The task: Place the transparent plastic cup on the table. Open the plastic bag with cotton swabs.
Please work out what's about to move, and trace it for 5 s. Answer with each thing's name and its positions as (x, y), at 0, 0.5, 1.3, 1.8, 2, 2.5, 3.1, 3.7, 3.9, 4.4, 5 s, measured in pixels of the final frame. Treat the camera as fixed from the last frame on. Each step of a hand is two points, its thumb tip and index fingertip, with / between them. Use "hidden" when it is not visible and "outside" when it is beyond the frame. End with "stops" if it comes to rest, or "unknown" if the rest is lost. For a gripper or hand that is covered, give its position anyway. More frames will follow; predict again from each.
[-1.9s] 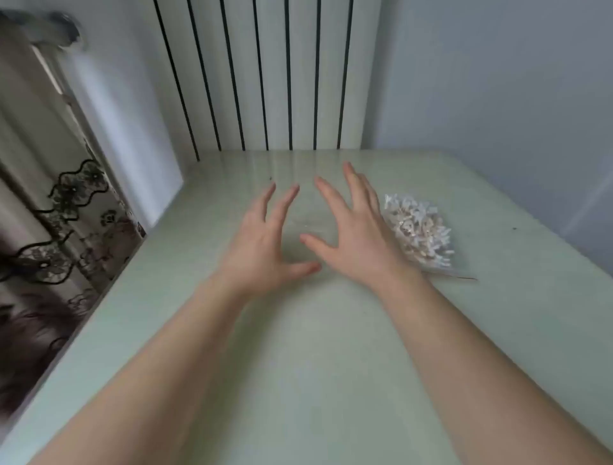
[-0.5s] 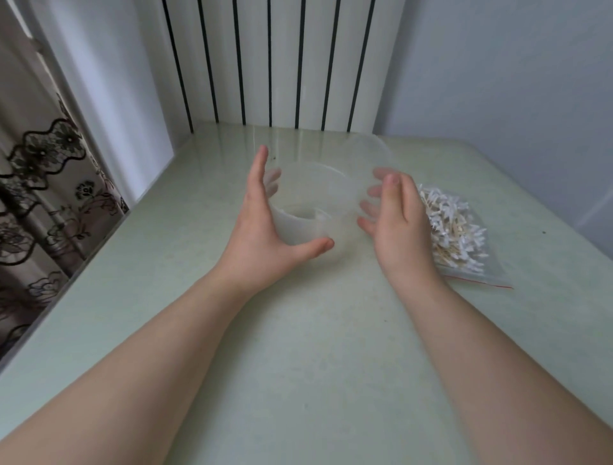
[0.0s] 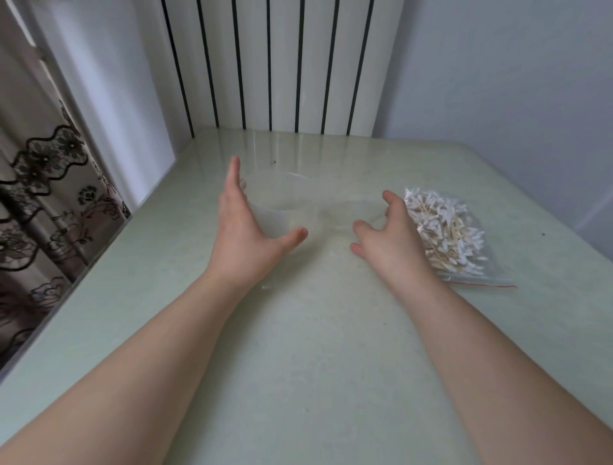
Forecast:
plastic bag of cotton swabs: (447, 237) (447, 237) (450, 226) (451, 217) (441, 223) (441, 224) (438, 225) (428, 234) (430, 236) (425, 235) (429, 229)
left hand: (306, 230)/(233, 156) (305, 230)/(244, 154) (398, 283)/(402, 282) (388, 260)/(392, 261) (388, 264)/(391, 271) (396, 261)/(396, 262) (391, 246)/(393, 261) (386, 263)/(381, 275) (384, 262)/(376, 263) (362, 255)/(389, 237) (376, 256)/(385, 221)
right hand: (354, 217)/(383, 187) (350, 231)/(366, 196) (449, 296)/(429, 252) (419, 251)/(416, 249) (422, 265)/(428, 255) (419, 254)/(412, 253) (404, 254)/(401, 248) (454, 229)/(452, 234) (471, 227)/(469, 226) (441, 248)/(438, 212) (405, 273)/(400, 241)

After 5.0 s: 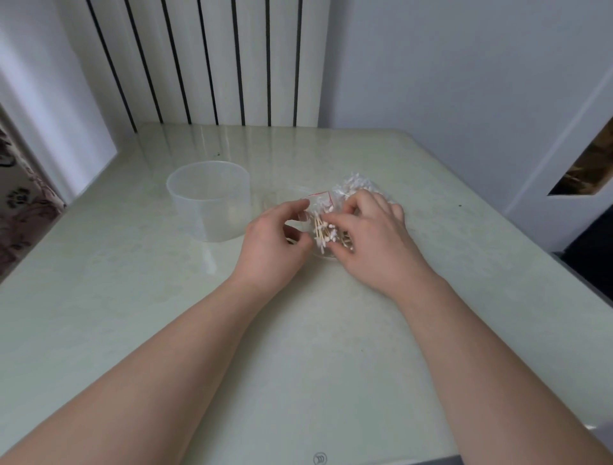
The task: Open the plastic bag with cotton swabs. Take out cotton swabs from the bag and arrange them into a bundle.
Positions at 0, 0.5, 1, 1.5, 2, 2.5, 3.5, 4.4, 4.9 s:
plastic bag of cotton swabs: (347, 203) (341, 206) (336, 219) (342, 219) (345, 199) stops
bundle of cotton swabs: (326, 232) (330, 222) (343, 206) (360, 199) (338, 211) (338, 206) (327, 226) (325, 234) (322, 235)
left hand: (301, 231)/(308, 199) (324, 230)/(328, 209) (319, 229)/(324, 213) (318, 223)/(322, 209) (341, 232)/(332, 200) (317, 219)/(326, 220) (326, 229)/(331, 245) (322, 232)/(334, 248) (327, 239)/(336, 245)
right hand: (330, 245)/(324, 216) (332, 217)/(331, 212) (353, 193)/(351, 195) (383, 177)/(373, 183) (353, 191)/(346, 198) (358, 188)/(354, 197) (331, 209)/(336, 225) (328, 216)/(333, 201) (326, 213)/(329, 181)

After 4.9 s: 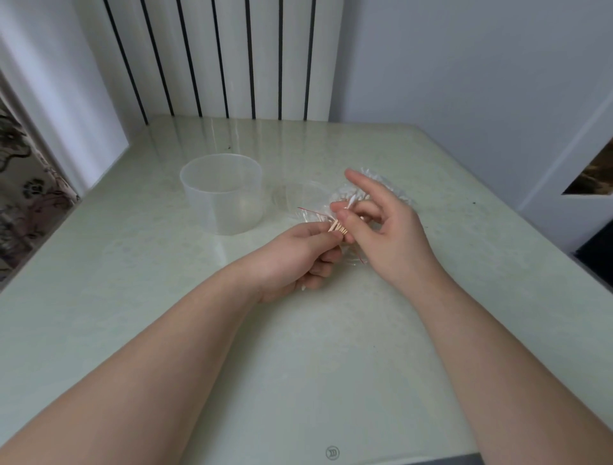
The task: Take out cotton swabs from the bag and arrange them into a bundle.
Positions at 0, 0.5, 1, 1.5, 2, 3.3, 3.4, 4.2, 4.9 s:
bundle of cotton swabs: (335, 230) (305, 207) (284, 201) (291, 196) (284, 202) (285, 202) (284, 201) (298, 205) (303, 203)
left hand: (340, 234)/(348, 240) (314, 197)/(316, 199) (292, 188)/(293, 191) (296, 189)/(307, 203) (297, 200)/(299, 207) (294, 201)/(306, 204) (292, 201)/(304, 202) (306, 206)/(321, 210) (313, 203)/(329, 210)
right hand: (340, 208)/(343, 175) (331, 224)/(332, 197) (343, 241)/(351, 253) (323, 247)/(314, 237) (328, 239)/(339, 212) (336, 217)/(345, 221) (332, 213)/(346, 220) (342, 197)/(352, 217) (326, 199)/(333, 212)

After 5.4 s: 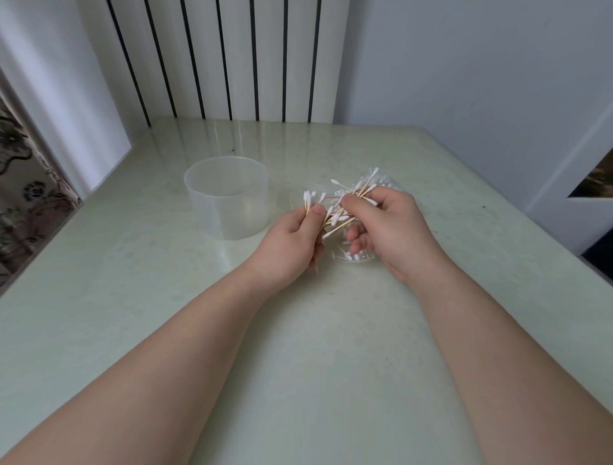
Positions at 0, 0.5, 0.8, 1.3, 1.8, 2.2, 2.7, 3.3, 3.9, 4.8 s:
bundle of cotton swabs: (309, 206) (317, 209) (316, 214) (294, 211) (307, 211) (312, 216) (301, 217) (299, 213) (301, 210) (290, 206)
left hand: (321, 204)/(319, 231) (330, 207)/(322, 240) (336, 215)/(330, 243) (297, 188)/(317, 218) (333, 211)/(321, 228) (327, 215)/(328, 237) (314, 205)/(325, 221) (308, 210)/(317, 223) (321, 200)/(327, 222) (327, 200)/(320, 214)
right hand: (343, 198)/(345, 208) (337, 202)/(336, 193) (348, 197)/(348, 194) (346, 201)/(346, 198) (350, 193)/(351, 196) (372, 182)/(371, 184) (339, 208)/(341, 199) (357, 188)/(356, 196) (332, 210)/(330, 219) (337, 216)/(338, 230)

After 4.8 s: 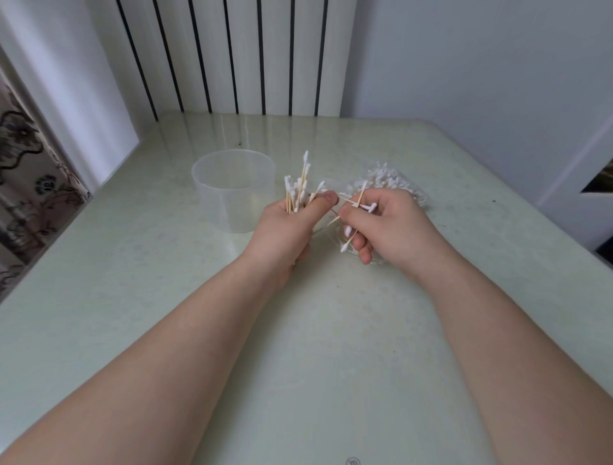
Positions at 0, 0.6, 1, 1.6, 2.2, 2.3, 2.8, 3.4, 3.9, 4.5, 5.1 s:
bundle of cotton swabs: (298, 198) (296, 202) (320, 211) (324, 214) (324, 225) (325, 228) (325, 232) (316, 225) (320, 224) (325, 230) (290, 205)
left hand: (335, 193)/(328, 207) (314, 205)/(329, 214) (334, 216)/(340, 236) (341, 215)/(341, 239) (347, 211)/(347, 234) (347, 212)/(348, 237) (349, 215)/(349, 251) (336, 204)/(343, 223) (346, 214)/(355, 229) (350, 234)/(354, 244) (316, 202)/(313, 208)
right hand: (345, 209)/(345, 223) (350, 212)/(345, 215) (347, 207)/(349, 198) (349, 196)/(340, 185) (355, 190)/(347, 169) (350, 195)/(341, 176) (342, 213)/(319, 180) (306, 277)/(309, 183) (312, 265)/(315, 190) (308, 264)/(304, 200) (316, 253)/(317, 189)

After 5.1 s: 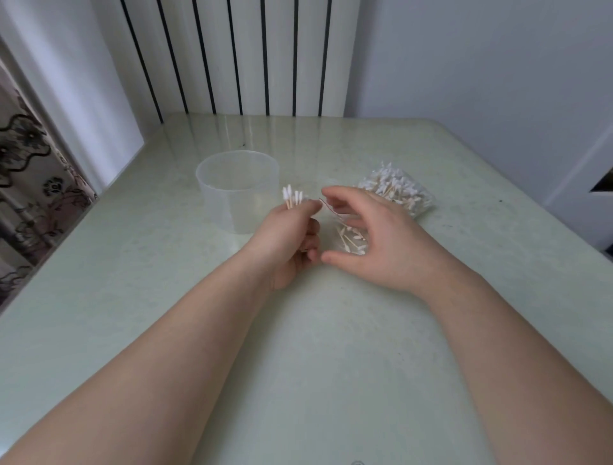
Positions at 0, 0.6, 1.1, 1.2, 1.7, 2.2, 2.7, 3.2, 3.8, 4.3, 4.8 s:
bundle of cotton swabs: (294, 206) (296, 210) (302, 212) (302, 212) (302, 212) (300, 210) (310, 211) (310, 211) (297, 205) (293, 206) (311, 209)
left hand: (320, 202)/(317, 208) (317, 189)/(317, 208) (325, 196)/(326, 214) (326, 197)/(327, 215) (325, 196)/(329, 210) (324, 192)/(336, 206) (337, 199)/(353, 208) (336, 199)/(353, 213) (322, 186)/(330, 201) (321, 190)/(331, 203) (337, 203)/(356, 217)
right hand: (320, 254)/(321, 189) (354, 224)/(356, 206) (365, 227)/(363, 220) (366, 227)/(365, 225) (361, 225)/(363, 223) (352, 206)/(367, 224) (365, 186)/(355, 201) (361, 195)/(362, 201) (352, 200)/(353, 204) (340, 205)/(339, 209) (356, 199)/(357, 200)

